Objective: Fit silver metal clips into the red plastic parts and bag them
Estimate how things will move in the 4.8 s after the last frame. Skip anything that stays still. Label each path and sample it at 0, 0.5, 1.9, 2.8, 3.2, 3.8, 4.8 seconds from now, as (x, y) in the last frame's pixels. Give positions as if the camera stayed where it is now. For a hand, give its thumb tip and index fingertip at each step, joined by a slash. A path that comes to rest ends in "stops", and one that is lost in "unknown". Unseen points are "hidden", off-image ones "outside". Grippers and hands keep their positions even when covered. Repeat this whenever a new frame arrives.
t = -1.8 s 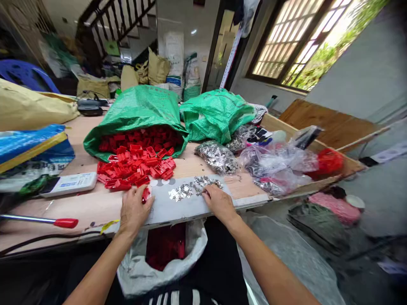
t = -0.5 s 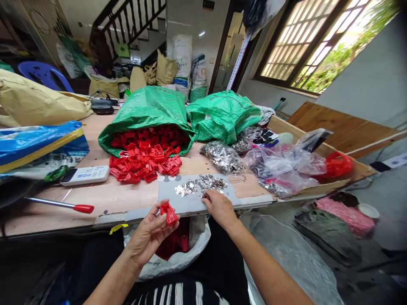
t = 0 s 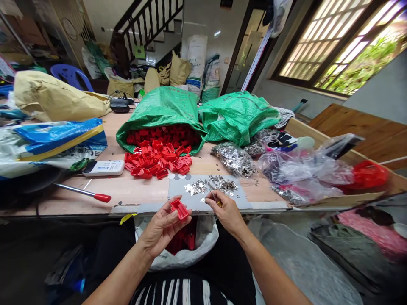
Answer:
red plastic part: (180, 209) (182, 219) (189, 234) (187, 229) (187, 229) (179, 217) (178, 217)
small yellow-handled screwdriver: hidden (194, 209) (201, 218) (204, 221) (206, 223) hidden hidden
silver metal clip: (203, 200) (189, 209) hidden hidden hidden hidden hidden
left hand: (180, 212)/(178, 194) (179, 213)/(184, 210) (189, 220)/(193, 212) (187, 232)/(191, 220) (187, 234)/(189, 222) (181, 223)/(177, 208) (181, 222)/(179, 209)
right hand: (207, 198)/(207, 201) (193, 211)/(187, 209) (193, 225)/(197, 223) (193, 225)/(195, 219) (196, 231)/(196, 222) (211, 193)/(210, 192) (198, 193)/(196, 194)

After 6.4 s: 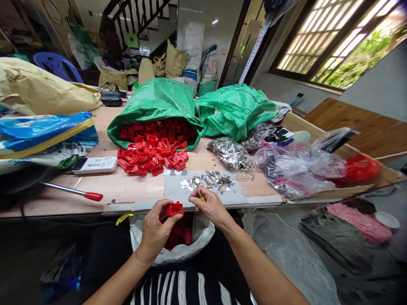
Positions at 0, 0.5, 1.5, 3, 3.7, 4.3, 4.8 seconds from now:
red plastic part: (174, 209) (177, 212) (176, 208) (176, 199) stops
small yellow-handled screwdriver: (202, 197) (194, 204) (197, 202) (189, 205) (188, 206) (184, 205) (190, 207)
silver metal clip: (190, 198) (182, 205) hidden hidden hidden hidden hidden
left hand: (179, 213)/(172, 204) (181, 215)/(180, 207) (180, 213)/(174, 203) (177, 204)/(184, 192) stops
right hand: (190, 197)/(193, 198) (182, 205)/(187, 208) (187, 203)/(192, 207) (189, 207)/(184, 206) stops

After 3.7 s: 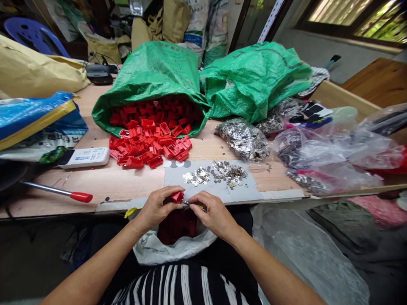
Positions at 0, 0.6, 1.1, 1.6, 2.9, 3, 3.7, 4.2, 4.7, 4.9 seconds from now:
red plastic part: (177, 197) (178, 199) (177, 197) (178, 197) (176, 218) (180, 225) hidden hidden hidden hidden
red plastic part: hidden hidden hidden hidden hidden hidden hidden hidden (140, 175) (161, 194)
small yellow-handled screwdriver: (192, 204) (187, 203) (194, 206) (187, 203) (190, 217) hidden hidden hidden hidden hidden
left hand: (181, 204)/(185, 190) (181, 204)/(185, 193) (181, 204)/(184, 192) (181, 203)/(185, 190) (172, 208)/(176, 210) (176, 213)/(179, 215) (157, 194)/(155, 185) (139, 164)/(131, 152) (141, 179)/(137, 169) (161, 199)/(158, 185)
right hand: (192, 206)/(187, 205) (190, 206)/(186, 206) (192, 207)/(188, 204) (189, 205)/(186, 206) (188, 222)/(180, 213) (191, 219)/(183, 221) (201, 189)/(197, 185) (192, 181)/(190, 179) (226, 174)/(222, 172) (220, 180)/(219, 180)

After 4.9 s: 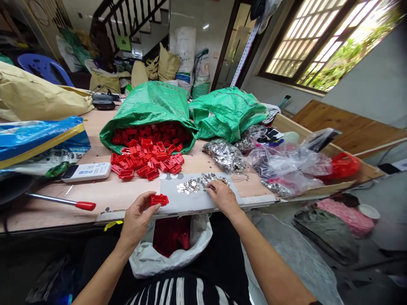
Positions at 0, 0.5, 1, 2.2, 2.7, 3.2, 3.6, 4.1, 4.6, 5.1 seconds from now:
red plastic part: (159, 200) (168, 208) (171, 208) (177, 216) (181, 231) (178, 224) (174, 221) stops
small yellow-handled screwdriver: hidden hidden hidden (196, 209) (196, 222) hidden hidden hidden (201, 190) hidden
silver metal clip: hidden hidden (203, 197) (185, 212) hidden hidden hidden hidden hidden hidden
left hand: (160, 203)/(156, 193) (166, 208)/(165, 198) (173, 213)/(167, 202) (178, 222)/(178, 210) (180, 236)/(186, 224) (178, 228)/(175, 216) (175, 224)/(172, 214) (175, 223)/(171, 213) stops
right hand: (208, 188)/(207, 189) (206, 198)/(205, 198) (205, 198)/(203, 198) (188, 212)/(189, 213) (184, 229)/(191, 224) (193, 193)/(190, 191) (189, 190)/(189, 192) (194, 190)/(192, 188) (196, 193)/(194, 192) (193, 194)/(192, 194)

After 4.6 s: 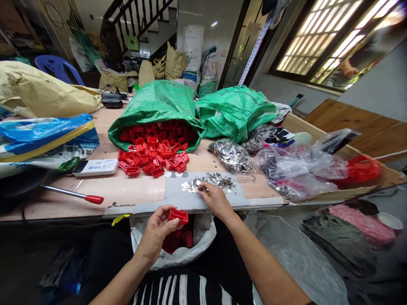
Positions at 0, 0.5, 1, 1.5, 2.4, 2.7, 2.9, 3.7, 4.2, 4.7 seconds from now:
red plastic part: (179, 217) (179, 218) hidden hidden (182, 204) (182, 203) (183, 204) (180, 201) stops
small yellow-handled screwdriver: (206, 190) hidden hidden hidden (199, 203) (201, 202) (202, 205) (195, 204) (192, 208) (191, 208)
right hand: (201, 192)/(198, 191) (198, 193)/(196, 193) (199, 197)/(197, 195) (201, 198)/(197, 194) (188, 205)/(192, 203) (192, 203)/(195, 204) (191, 206)/(195, 205) (195, 207)/(190, 203) (193, 209)/(188, 208) (193, 208)/(188, 210)

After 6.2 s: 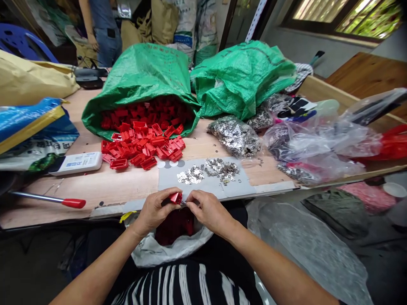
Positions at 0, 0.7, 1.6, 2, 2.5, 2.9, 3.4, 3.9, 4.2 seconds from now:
red plastic part: (176, 197) (175, 198) (176, 200) (175, 199) (169, 213) (173, 216) (179, 223) hidden hidden
small yellow-handled screwdriver: (188, 203) (187, 202) (184, 203) (184, 206) (183, 212) hidden hidden hidden hidden
left hand: (179, 204)/(181, 192) (179, 204)/(180, 193) (178, 206)/(181, 194) (180, 206)/(181, 195) (165, 203)/(167, 205) (168, 204)/(173, 207) (175, 217)/(175, 221) (153, 190)/(147, 174) (149, 170)/(149, 157)
right hand: (189, 203)/(187, 206) (188, 203)/(187, 206) (187, 203)/(186, 206) (185, 205)/(182, 204) (182, 219)/(173, 200) (184, 211)/(176, 207) (179, 229)/(179, 217) (216, 178)/(214, 174) (214, 177)/(213, 175)

